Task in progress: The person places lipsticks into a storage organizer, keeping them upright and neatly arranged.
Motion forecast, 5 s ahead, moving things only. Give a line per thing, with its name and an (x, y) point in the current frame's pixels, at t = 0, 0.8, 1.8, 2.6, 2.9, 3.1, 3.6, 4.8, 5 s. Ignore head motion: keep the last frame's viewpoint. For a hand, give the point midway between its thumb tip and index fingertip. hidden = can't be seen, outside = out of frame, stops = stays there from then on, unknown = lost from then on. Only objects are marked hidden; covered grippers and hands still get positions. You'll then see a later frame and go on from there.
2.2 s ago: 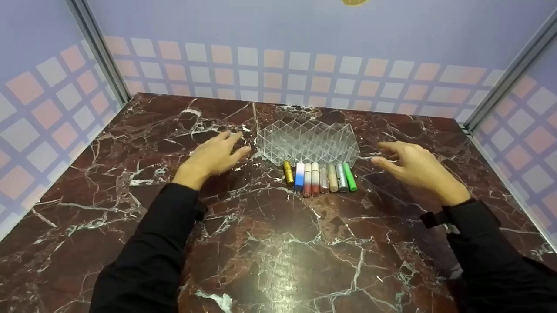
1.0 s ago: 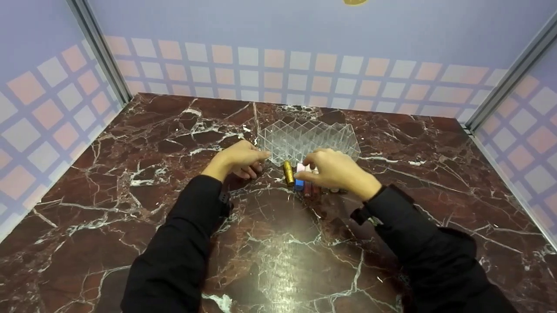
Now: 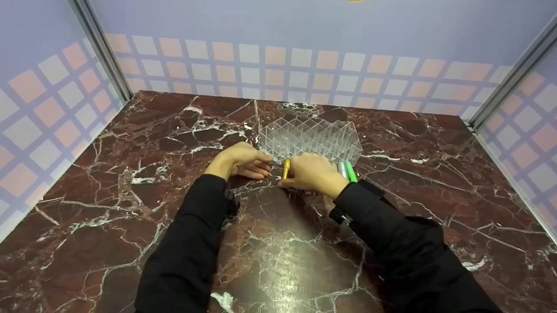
gold lipstick tube: (285, 170) (285, 170) (277, 157) (275, 139) (275, 134) stops
left hand: (269, 158) (270, 158) (270, 144) (267, 122) (267, 117) (268, 115) (269, 110) (273, 112) (275, 116)
right hand: (285, 180) (283, 178) (281, 169) (276, 149) (276, 144) (276, 143) (277, 141) (279, 142) (282, 142)

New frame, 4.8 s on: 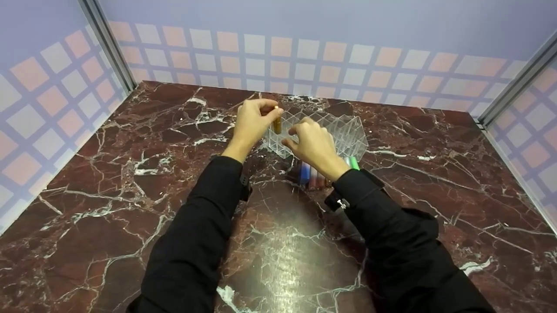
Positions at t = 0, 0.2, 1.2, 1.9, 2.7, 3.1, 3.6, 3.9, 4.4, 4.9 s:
gold lipstick tube: (278, 123) (278, 125) (276, 138) stops
left hand: (278, 105) (280, 109) (280, 120) (279, 124) (278, 123) (277, 124) (277, 124) (278, 123) (278, 125) (277, 142)
right hand: (283, 136) (286, 136) (295, 138) (297, 137) (297, 138) (297, 137) (297, 137) (298, 137) (302, 146) (301, 170)

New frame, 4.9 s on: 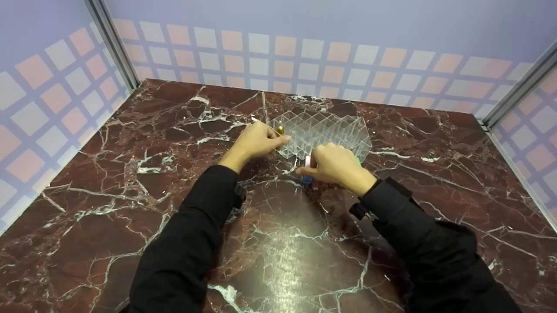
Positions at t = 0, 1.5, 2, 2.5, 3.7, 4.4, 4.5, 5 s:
pink and blue gradient lipstick: (308, 170) (290, 172) (288, 174) (287, 176) (286, 175) (285, 175) (284, 174) (283, 166)
left hand: (280, 142) (286, 159) (279, 162) (277, 163) (277, 161) (277, 159) (277, 159) (276, 152)
right hand: (304, 170) (291, 182) (290, 185) (289, 186) (288, 187) (289, 187) (289, 187) (291, 179)

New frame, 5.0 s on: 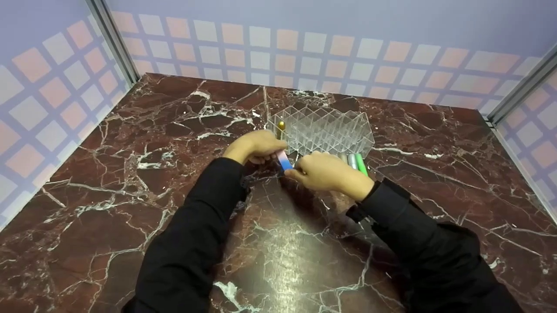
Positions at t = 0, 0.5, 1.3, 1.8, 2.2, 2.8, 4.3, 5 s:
pink and blue gradient lipstick: (285, 162) (287, 148) (292, 122) (290, 115) (290, 110) (291, 110) (291, 124) (292, 125)
left hand: (277, 148) (278, 132) (282, 109) (279, 98) (283, 92) (287, 97) (290, 113) (291, 114)
right hand: (292, 176) (294, 164) (301, 136) (314, 135) (320, 133) (324, 136) stops

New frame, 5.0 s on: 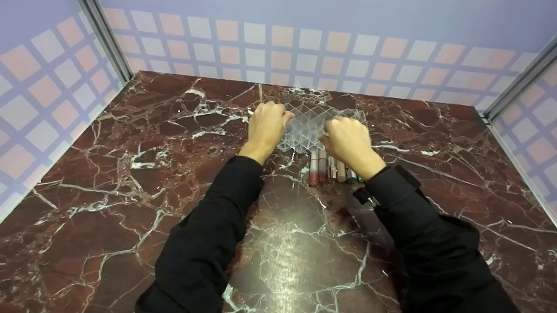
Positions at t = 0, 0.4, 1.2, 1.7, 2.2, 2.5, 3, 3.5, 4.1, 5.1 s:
white and red gradient lipstick: (313, 169) (313, 169) (313, 169) (313, 169) (313, 169) (313, 169) (313, 166) (309, 166) (299, 172) (295, 172)
left hand: (287, 112) (287, 112) (285, 113) (285, 113) (289, 117) (294, 130) (294, 148) (291, 153) (292, 155) (286, 155)
right hand: (322, 135) (322, 135) (321, 135) (320, 134) (317, 147) (315, 168) (310, 175) (306, 179) (300, 179) (297, 184)

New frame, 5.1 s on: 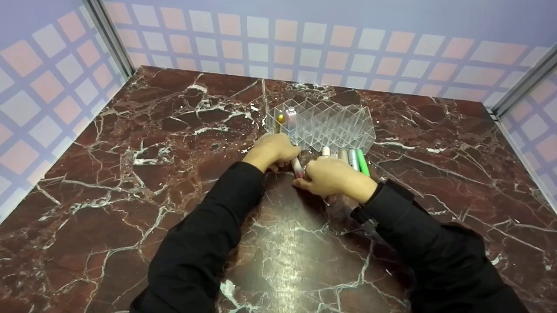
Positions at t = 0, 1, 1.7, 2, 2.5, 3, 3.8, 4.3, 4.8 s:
white and red gradient lipstick: (298, 170) (296, 170) (298, 171) (297, 168) (295, 163) (296, 159) (297, 143) (297, 130) (296, 117)
left hand: (289, 152) (289, 153) (291, 154) (290, 152) (289, 146) (288, 144) (292, 124) (293, 111) (295, 97)
right hand: (300, 182) (298, 184) (300, 185) (300, 182) (299, 177) (298, 175) (299, 161) (301, 146) (311, 138)

